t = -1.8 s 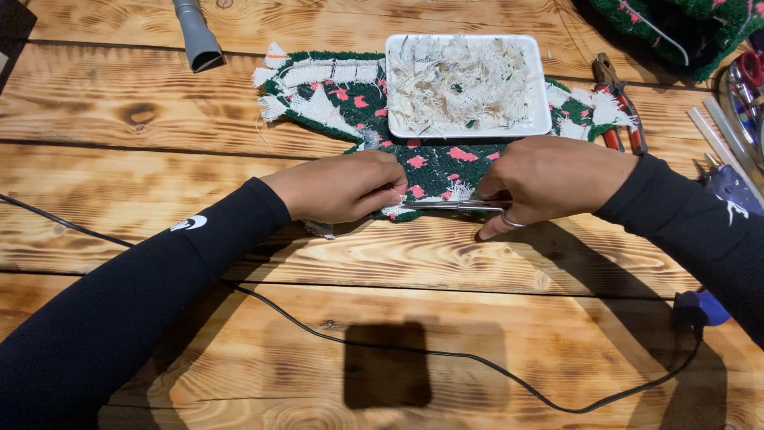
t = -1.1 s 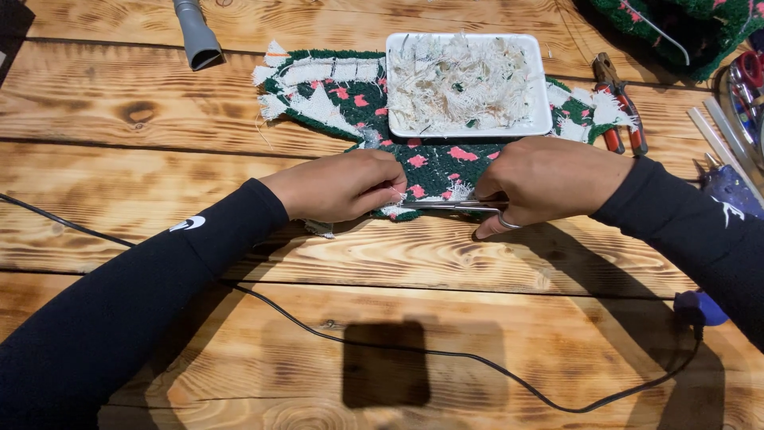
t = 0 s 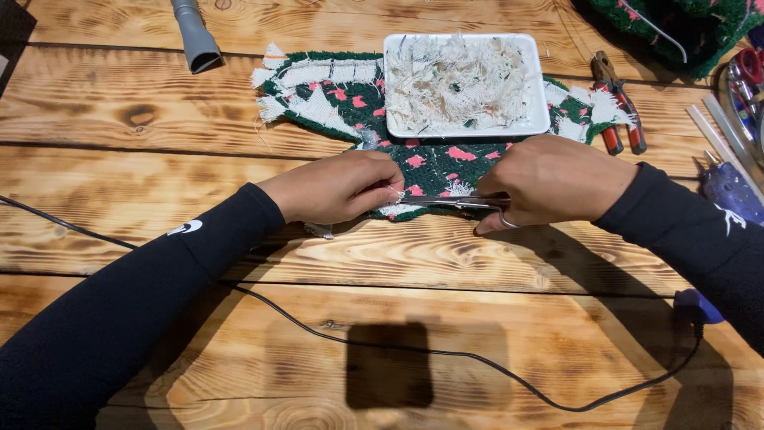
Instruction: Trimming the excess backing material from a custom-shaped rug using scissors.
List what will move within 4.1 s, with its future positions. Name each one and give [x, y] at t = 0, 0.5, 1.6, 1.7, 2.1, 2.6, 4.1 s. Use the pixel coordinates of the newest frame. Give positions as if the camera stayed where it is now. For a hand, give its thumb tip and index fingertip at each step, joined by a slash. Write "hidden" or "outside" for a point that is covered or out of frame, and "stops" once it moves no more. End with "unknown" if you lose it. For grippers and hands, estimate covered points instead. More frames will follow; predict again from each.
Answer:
metal scissors: [456, 202] [460, 208] [467, 206] [467, 205] [467, 203] [468, 207] [478, 206]
left hand: [396, 198]/[390, 193] [400, 187]/[393, 185] [417, 74]/[422, 71] [411, 68]/[418, 68] [398, 118]/[398, 115] [392, 211]/[400, 201] [400, 183]/[403, 174]
right hand: [478, 240]/[482, 200] [482, 247]/[495, 207] [487, 241]/[507, 204] [488, 241]/[504, 204] [486, 241]/[501, 205] [489, 246]/[506, 209] [495, 244]/[506, 206]

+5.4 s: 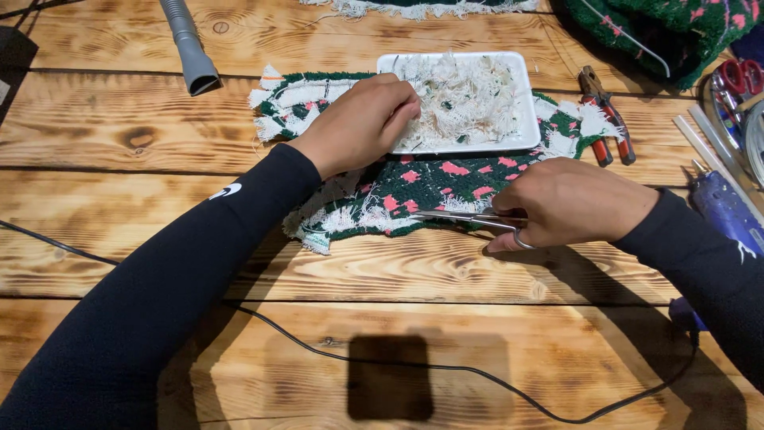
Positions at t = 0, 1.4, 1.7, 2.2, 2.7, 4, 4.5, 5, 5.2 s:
metal scissors: [470, 217] [464, 221] [463, 221] [458, 224] [452, 223] [442, 218] stops
left hand: [412, 109]/[408, 109] [400, 111]/[399, 105] [410, 116]/[389, 116] [376, 221]/[381, 211] [385, 216]/[379, 208] [385, 209]/[381, 202] [378, 218]/[379, 211] [381, 214]/[379, 205] [380, 214]/[376, 205]
right hand: [488, 259]/[504, 221] [481, 261]/[498, 223] [480, 262]/[500, 223] [476, 263]/[504, 227] [469, 260]/[476, 222] [467, 241]/[468, 217] [457, 257]/[464, 226] [457, 251]/[468, 223] [460, 240]/[461, 218]

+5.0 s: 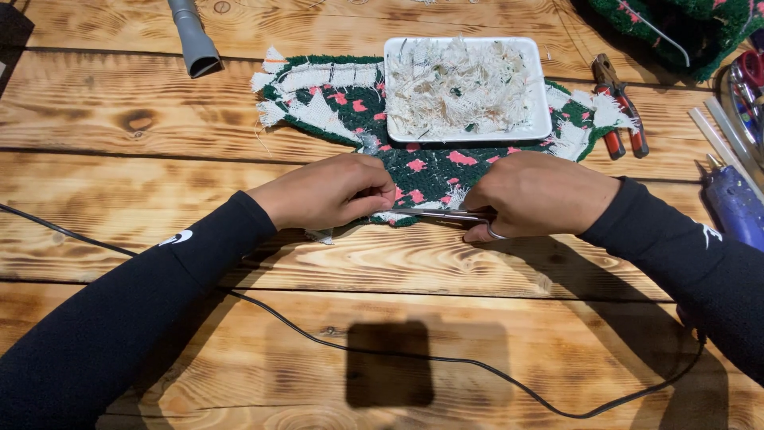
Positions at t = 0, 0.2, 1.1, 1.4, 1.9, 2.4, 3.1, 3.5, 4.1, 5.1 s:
metal scissors: [446, 214] [447, 212] [443, 215] [444, 215] [442, 215] [443, 217] [458, 214] [465, 222] [468, 207] [455, 221]
left hand: [387, 208]/[385, 198] [386, 207]/[382, 198] [383, 207]/[378, 199] [384, 206]/[380, 199] [384, 205]/[379, 196] [383, 204]/[379, 197] [404, 144]/[400, 146] [451, 80]/[442, 80] [381, 187]/[392, 172] [382, 203]/[400, 188]
right hand: [465, 247]/[476, 218] [468, 235]/[470, 213] [461, 250]/[472, 222] [464, 257]/[483, 219] [458, 255]/[475, 224] [463, 261]/[483, 221] [477, 259]/[498, 221] [480, 261]/[509, 227] [482, 260]/[505, 223] [474, 269]/[498, 229]

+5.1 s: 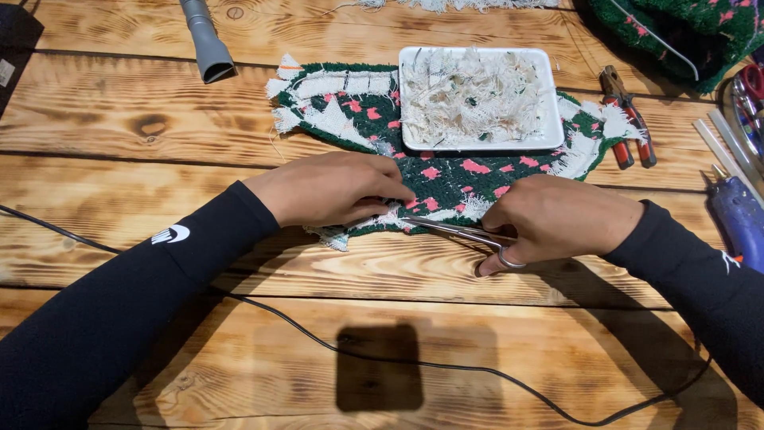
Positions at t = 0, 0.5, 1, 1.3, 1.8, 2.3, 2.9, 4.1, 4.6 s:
metal scissors: [460, 232] [456, 230] [453, 230] [453, 232] [454, 229] [451, 226] [450, 226] stops
left hand: [387, 213]/[405, 198] [394, 212]/[383, 202] [385, 218]/[380, 213] [389, 217]/[374, 208] stops
right hand: [479, 281]/[503, 241] [476, 280]/[493, 242] [473, 276]/[491, 241] [472, 277]/[489, 244] [473, 275]/[495, 242] [469, 270]/[500, 234] [469, 271]/[483, 236] [464, 265]/[491, 233] [463, 271]/[487, 233]

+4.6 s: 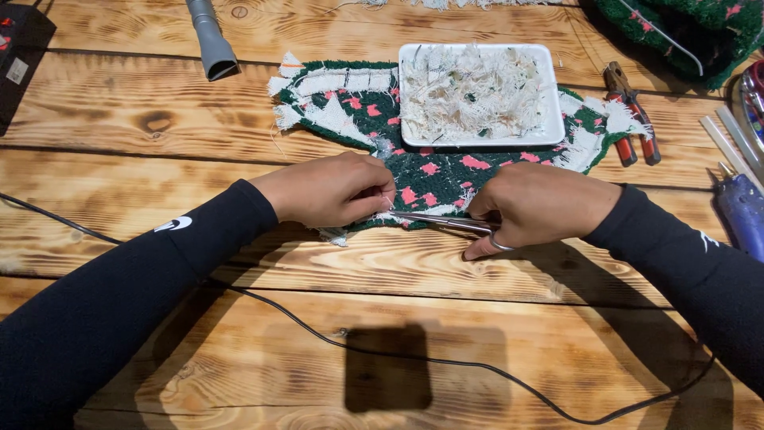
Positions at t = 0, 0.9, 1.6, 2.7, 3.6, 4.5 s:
metal scissors: [446, 221] [442, 222] [439, 221] [436, 222] [436, 222] [498, 207]
left hand: [388, 205]/[380, 200] [385, 214]/[374, 207] [389, 211]/[375, 204] [382, 213]/[374, 201] [381, 202]/[375, 194] [476, 68]/[468, 68]
right hand: [464, 266]/[489, 229] [460, 265]/[489, 229] [457, 268]/[485, 233] [457, 265]/[488, 230] [456, 270]/[487, 232] [508, 251]/[541, 220]

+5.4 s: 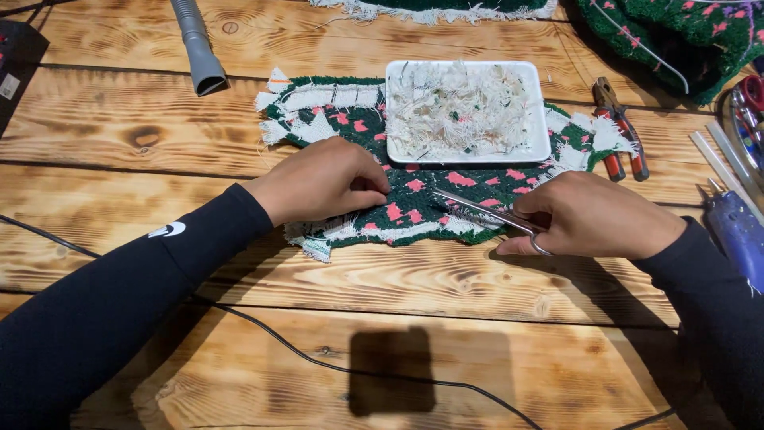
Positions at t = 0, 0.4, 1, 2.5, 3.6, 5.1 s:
metal scissors: [487, 211] [490, 213] [506, 210] [521, 189] [530, 93] [529, 247]
left hand: [380, 199]/[380, 189] [391, 208]/[383, 203] [451, 98]/[437, 96] [458, 222]/[455, 216] [458, 224]/[456, 216] [452, 219]/[462, 210]
right hand: [498, 259]/[544, 231] [500, 260]/[532, 232] [511, 258]/[543, 232] [521, 244]/[558, 225] [510, 134]/[510, 137] [562, 289]/[557, 278]

